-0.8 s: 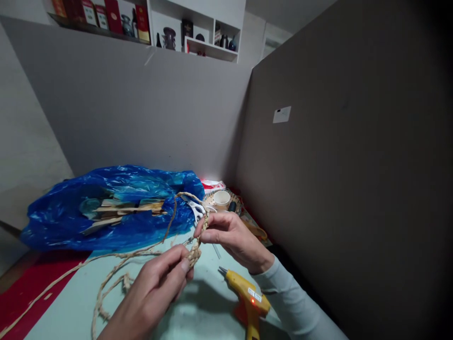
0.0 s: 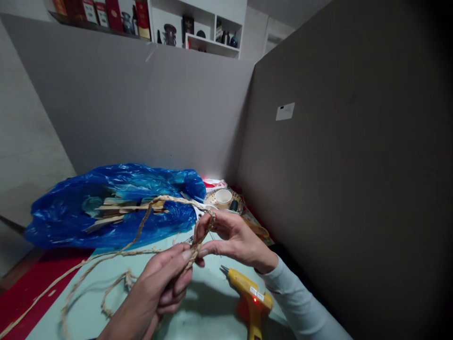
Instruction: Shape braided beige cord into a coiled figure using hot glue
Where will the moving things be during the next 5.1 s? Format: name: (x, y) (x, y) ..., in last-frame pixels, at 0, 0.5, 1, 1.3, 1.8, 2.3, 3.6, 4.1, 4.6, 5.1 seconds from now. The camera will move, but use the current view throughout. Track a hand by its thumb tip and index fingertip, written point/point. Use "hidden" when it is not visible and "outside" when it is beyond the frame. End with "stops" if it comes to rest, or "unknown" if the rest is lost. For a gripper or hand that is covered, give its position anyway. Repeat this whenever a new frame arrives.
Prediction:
braided beige cord coil: (193, 259) (190, 276) (189, 264) (194, 267) (201, 261) (197, 244) (208, 228) (209, 229) (191, 265) (205, 276)
left hand: (193, 244)/(197, 262) (202, 260)/(200, 273) (169, 236)/(167, 228) (181, 235)/(175, 235) (189, 249)/(172, 280) (177, 244)/(173, 254) (184, 311)/(187, 293) unknown
right hand: (200, 257)/(203, 240) (200, 264)/(206, 247) (205, 242)/(209, 225) (209, 242)/(212, 225) (211, 244)/(215, 227) (215, 213)/(207, 205) (227, 215)/(231, 203) (224, 217)/(227, 205) (212, 218)/(200, 211) (212, 251)/(207, 226)

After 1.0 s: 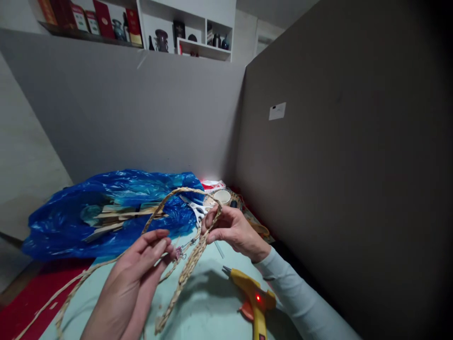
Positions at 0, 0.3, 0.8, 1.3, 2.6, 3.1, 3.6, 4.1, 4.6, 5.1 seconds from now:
braided beige cord coil: (190, 267) (195, 270) (202, 263) (197, 247) (207, 230) (208, 231) (192, 268) (206, 277) (195, 242) (204, 252)
left hand: (169, 240)/(167, 233) (181, 239)/(175, 239) (189, 252)/(174, 284) (177, 247)/(174, 258) (188, 315)/(190, 296) unknown
right hand: (204, 244)/(208, 227) (208, 244)/(211, 226) (211, 246)/(214, 228) (214, 214)/(206, 207) (225, 215)/(229, 204) (222, 218)/(225, 206) (211, 220)/(199, 213) (211, 252)/(205, 228) (191, 249)/(198, 248) (206, 244)/(197, 234)

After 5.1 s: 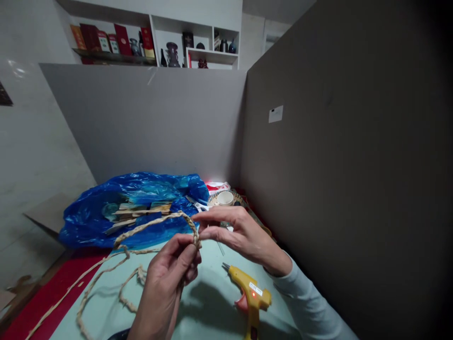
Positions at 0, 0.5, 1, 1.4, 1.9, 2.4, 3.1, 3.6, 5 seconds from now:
braided beige cord coil: (196, 243) (204, 249) (203, 255) (199, 250) (200, 257) (198, 249) (180, 270) (174, 270) (159, 298)
left hand: (197, 241)/(197, 246) (206, 251)/(207, 248) (205, 250)/(205, 246) (200, 249)/(201, 247) (201, 260)/(209, 249) (201, 252)/(206, 263) (191, 241)/(191, 252) (185, 229)/(184, 229) (166, 261)/(168, 255)
right hand: (197, 235)/(191, 227) (199, 229)/(209, 230) (205, 232)/(210, 230) (204, 228)/(212, 232) (211, 248)/(222, 241) (202, 238)/(217, 235) (193, 246)/(210, 241) (182, 242)/(194, 249) unknown

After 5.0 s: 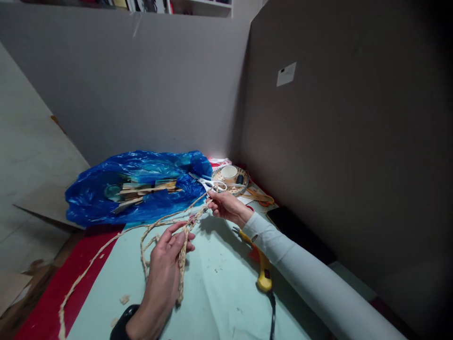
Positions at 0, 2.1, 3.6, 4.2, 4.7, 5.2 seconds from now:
braided beige cord coil: (183, 257) (178, 228) (190, 231) (194, 240) (192, 244) (183, 254)
yellow hot glue gun: (263, 264) (257, 220) (207, 209) (207, 207) (205, 210) (209, 205)
left hand: (185, 228)/(184, 223) (172, 212)/(164, 200) (193, 212)/(185, 206) (194, 211)/(190, 218) (190, 224)/(190, 220) (194, 230)/(194, 233)

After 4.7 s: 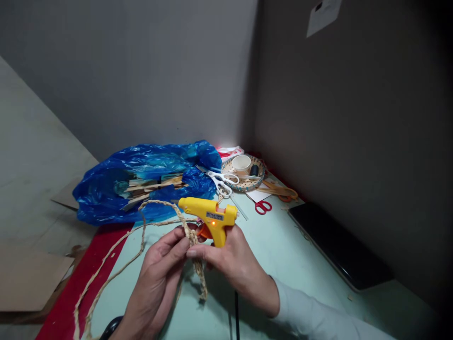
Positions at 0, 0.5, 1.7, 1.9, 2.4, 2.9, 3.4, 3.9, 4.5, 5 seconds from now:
braided beige cord coil: (197, 259) (186, 272) (181, 244) (182, 245) (186, 246) (185, 247) (182, 245) (179, 252) (184, 264) (184, 267)
yellow hot glue gun: (212, 215) (216, 209) (250, 236) (252, 238) (252, 238) (252, 238) (250, 238) (248, 237) (246, 237) (247, 241)
left hand: (195, 232)/(194, 227) (200, 239)/(201, 243) (183, 239)/(187, 240) (182, 241)/(188, 246) (177, 250)/(191, 250) (179, 247)/(193, 249) (175, 243)/(189, 249) (178, 238)/(180, 241) stops
right hand: (185, 246)/(188, 220) (189, 236)/(196, 223) (241, 260)/(245, 266) (242, 260)/(248, 268) (240, 257)/(255, 279) (239, 255)/(258, 277) unknown

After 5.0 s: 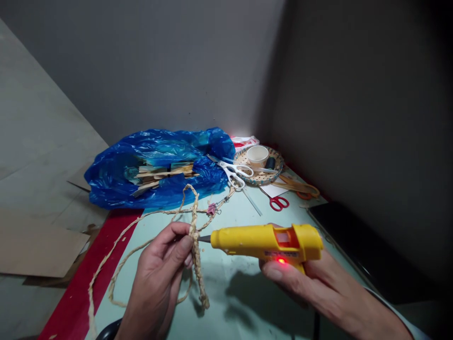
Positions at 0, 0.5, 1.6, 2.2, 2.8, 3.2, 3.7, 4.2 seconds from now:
braided beige cord coil: (197, 263) (196, 265) (192, 267) (192, 268) (193, 269) (192, 268) (188, 268) (188, 266)
yellow hot glue gun: (273, 244) (271, 246) (268, 254) (268, 257) (270, 260) (266, 262) (266, 266) (265, 270)
left hand: (193, 233)/(192, 233) (194, 233)/(190, 232) (190, 228)/(188, 231) (189, 226)/(187, 231) (186, 226)/(185, 230) (185, 227)/(184, 228) (181, 222)/(181, 226) (178, 223)/(179, 225)
right hand: (256, 260)/(275, 286) (253, 262)/(279, 291) (250, 276)/(257, 288) (250, 282)/(262, 298) (249, 279)/(253, 294) (248, 289)/(244, 289) (246, 291)/(242, 293) (245, 292)/(253, 307)

